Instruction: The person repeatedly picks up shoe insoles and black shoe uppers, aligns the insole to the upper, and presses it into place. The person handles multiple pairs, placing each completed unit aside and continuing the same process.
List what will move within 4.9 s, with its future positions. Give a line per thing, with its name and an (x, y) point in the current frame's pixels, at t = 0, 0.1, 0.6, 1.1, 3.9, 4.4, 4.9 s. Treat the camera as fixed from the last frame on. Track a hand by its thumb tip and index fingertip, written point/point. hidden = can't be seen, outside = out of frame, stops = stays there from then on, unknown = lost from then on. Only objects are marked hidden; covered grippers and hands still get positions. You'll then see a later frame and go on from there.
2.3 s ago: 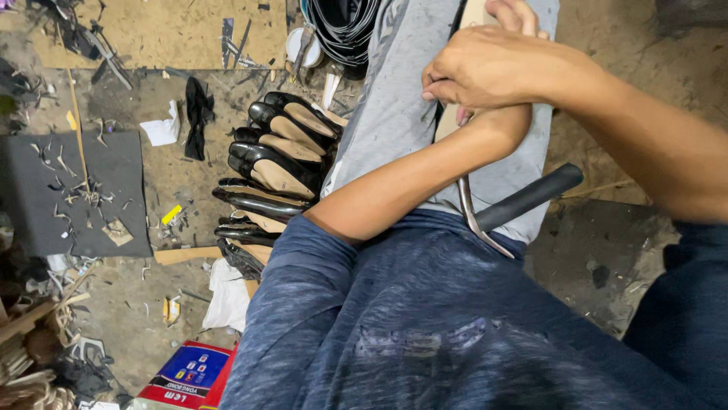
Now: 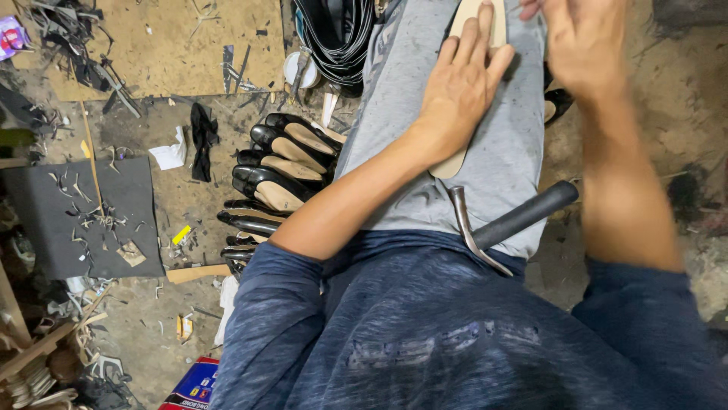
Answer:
beige insole: (466, 82) (467, 83) (468, 98) (464, 113) (509, 101) stops
glossy black shoe upper: hidden hidden hidden hidden (388, 68) (374, 90) (378, 101)
thin metal marking tool: hidden hidden (471, 149) (440, 189) hidden (444, 135) hidden
left hand: (478, 78)/(502, 44) (477, 80)/(498, 47) (476, 83)/(494, 47) (474, 89)/(496, 55) (364, 7)/(365, 27) (345, 47)/(350, 37) (399, 114)/(358, 63)

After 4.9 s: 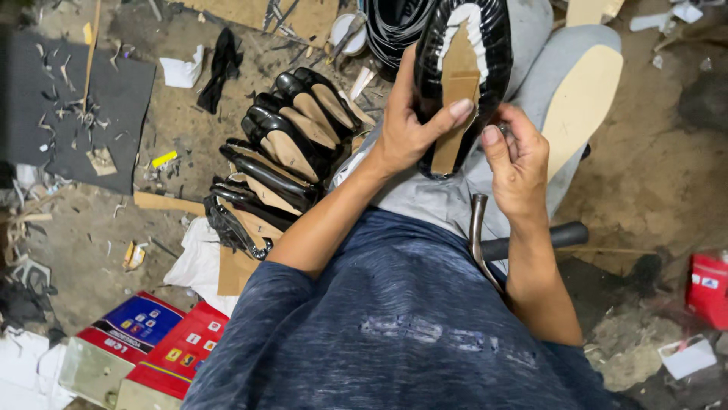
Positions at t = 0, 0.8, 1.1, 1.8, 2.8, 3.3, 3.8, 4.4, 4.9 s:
beige insole: (577, 112) (577, 112) (577, 112) (577, 112) (577, 112) (585, 129) (500, 100) (486, 102) (484, 101)
glossy black shoe upper: (458, 82) (281, 120) (217, 189) (216, 209) (227, 193) stops
glossy black shoe upper: hidden hidden hidden (552, 166) (623, 164) (491, 50) (472, 43) (474, 34) (472, 33)
left hand: (464, 105)/(442, 40) (259, 96)/(269, 92) (206, 161)/(176, 171) (221, 195)/(186, 201) (625, 97)/(631, 59) (519, 55)/outside outside (511, 30)/outside (511, 23)/outside
right hand: (485, 129)/(483, 108) (563, 128)/(564, 113) (630, 144)/(631, 134) (548, 165)/(552, 162) (636, 209)/(607, 177) (546, 147)/(587, 118) (486, 150)/(491, 144) (473, 146)/(476, 144) (473, 144)/(476, 142)

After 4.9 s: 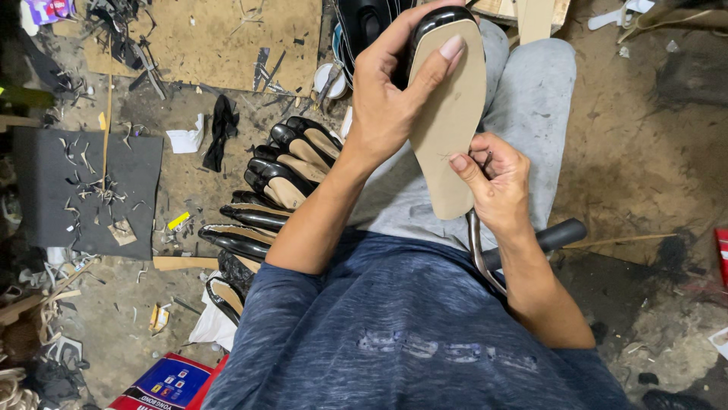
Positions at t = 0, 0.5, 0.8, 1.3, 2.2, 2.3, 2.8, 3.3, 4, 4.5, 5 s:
beige insole: (447, 116) (438, 107) (419, 81) (395, 76) (388, 71) (386, 70) (391, 71) (497, 120) (490, 122) (504, 107) (477, 131)
glossy black shoe upper: (427, 63) (420, 56) (397, 54) (395, 69) (392, 67) (391, 67) (398, 66) (492, 120) (493, 127) (479, 104) (460, 139)
left hand: (455, 49)/(454, 19) (440, 42)/(439, 11) (405, 14)/outside (356, 2)/(358, 7) (346, 2)/(344, 4) (344, 5)/(342, 5) outside (525, 65)/(537, 44) (499, 99)/(512, 69) (508, 129)/(520, 84) (484, 186)/(503, 153)
right hand: (454, 156)/(456, 153) (443, 145)/(446, 142) (424, 153)/(462, 113) (420, 156)/(435, 128) (417, 147)/(428, 125) (418, 147)/(427, 124) (416, 156)/(426, 130) (453, 197)/(488, 131) (451, 193)/(486, 123) (555, 131)/(548, 118) (450, 150)/(455, 145)

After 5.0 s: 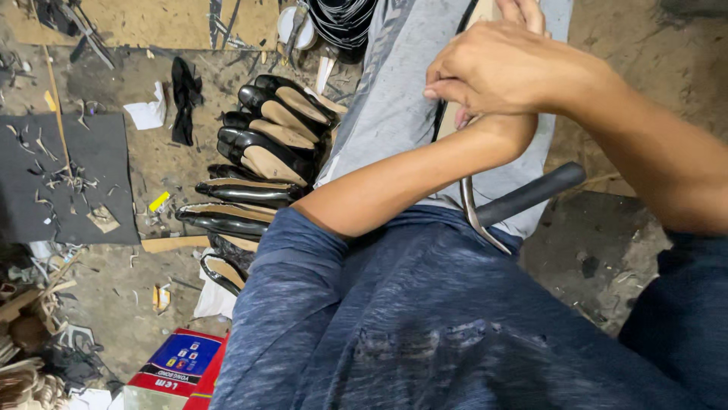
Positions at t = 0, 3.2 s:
beige insole: (464, 68) (454, 115)
left hand: (475, 133)/(495, 92) (466, 85)/(472, 79)
right hand: (434, 95)/(439, 88) (456, 189)/(462, 185)

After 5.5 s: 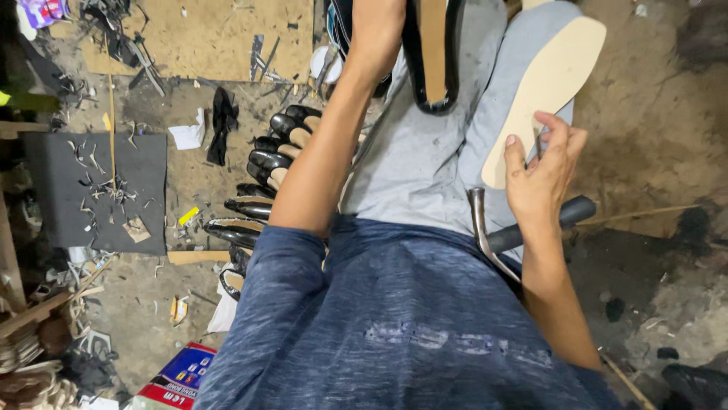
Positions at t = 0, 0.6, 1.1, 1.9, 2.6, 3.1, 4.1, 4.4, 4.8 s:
beige insole: (546, 97) (547, 96) (551, 97) (549, 96) (554, 92) (547, 94) (547, 94) (547, 94) (571, 85)
glossy black shoe upper: (433, 46) (449, 32) (262, 157) (263, 290) (280, 288) (266, 286) hidden hidden hidden
glossy black shoe upper: hidden hidden hidden hidden hidden (597, 83) (557, 112) (654, 88) (501, 53)
left hand: outside (448, 23)/outside (237, 140)/(245, 136) (247, 269)/(242, 274) (286, 267)/(282, 268) (273, 271)/(274, 269) (467, 96)/(482, 67) (480, 87)/(492, 59) (507, 31)/outside
right hand: (512, 140)/(540, 118) (526, 136)/(555, 112) (535, 136)/(556, 117) (534, 137)/(554, 116) (530, 133)/(548, 112) (613, 121)/(628, 108) (558, 117)/(551, 125) (641, 150)/(639, 142) (538, 127)/(540, 108)

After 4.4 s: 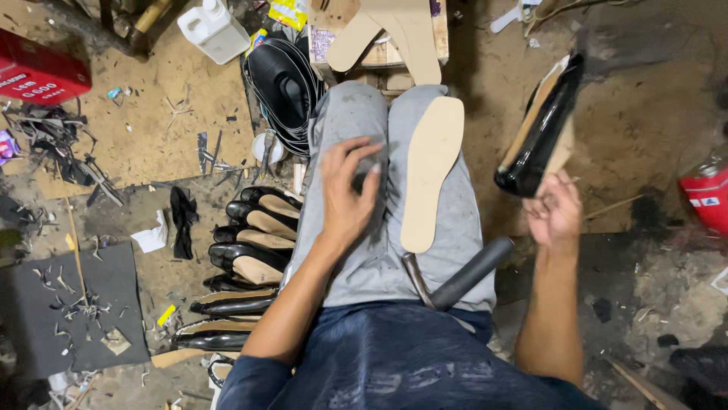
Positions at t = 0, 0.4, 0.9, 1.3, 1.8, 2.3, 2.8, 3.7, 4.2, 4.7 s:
beige insole: (431, 169) (448, 162) (458, 172) (404, 182) (377, 247) (377, 247) (422, 179) (441, 148) (409, 153) (406, 177)
glossy black shoe upper: (541, 125) (379, 151) (322, 151) (337, 165) (354, 163) (358, 177) (343, 145) (344, 154) (354, 175) (359, 177)
thin metal marking tool: hidden hidden hidden hidden hidden (405, 175) (431, 173) (485, 163) (470, 156) (447, 146)
left hand: (380, 171)/(381, 148) (367, 145)/(367, 106) (308, 135)/(290, 102) (322, 145)/(288, 95) (358, 152)/(337, 119) (373, 170)/(359, 138) (325, 118)/(308, 86) (330, 120)/(311, 99) (367, 168)/(348, 161) (387, 181)/(370, 174)
right hand: (549, 179)/(546, 172) (441, 192)/(443, 170) (452, 175)/(464, 158) (433, 192)/(437, 176) (437, 172)/(441, 154) (378, 155)/(375, 151) (412, 182)/(435, 148) (453, 157)/(446, 145) (420, 124)/(412, 108) (378, 169)/(383, 150)

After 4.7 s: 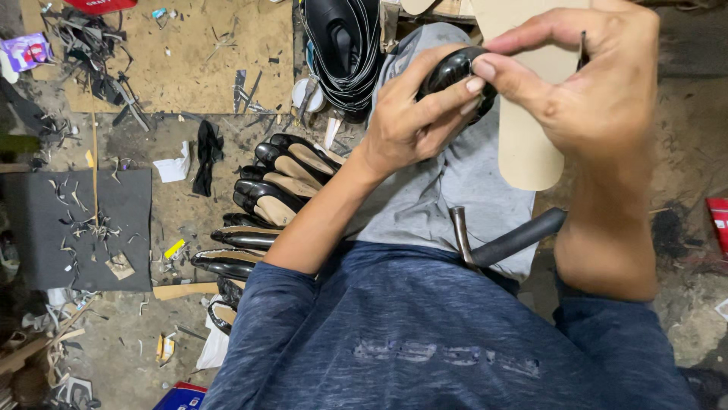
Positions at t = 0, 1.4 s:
beige insole: (532, 74) (448, 102)
glossy black shoe upper: (457, 89) (415, 51)
thin metal marking tool: (582, 48) (506, 135)
left hand: (482, 99)/(486, 73) (403, 26)/outside
right hand: (491, 72)/(502, 51) (461, 121)/(465, 120)

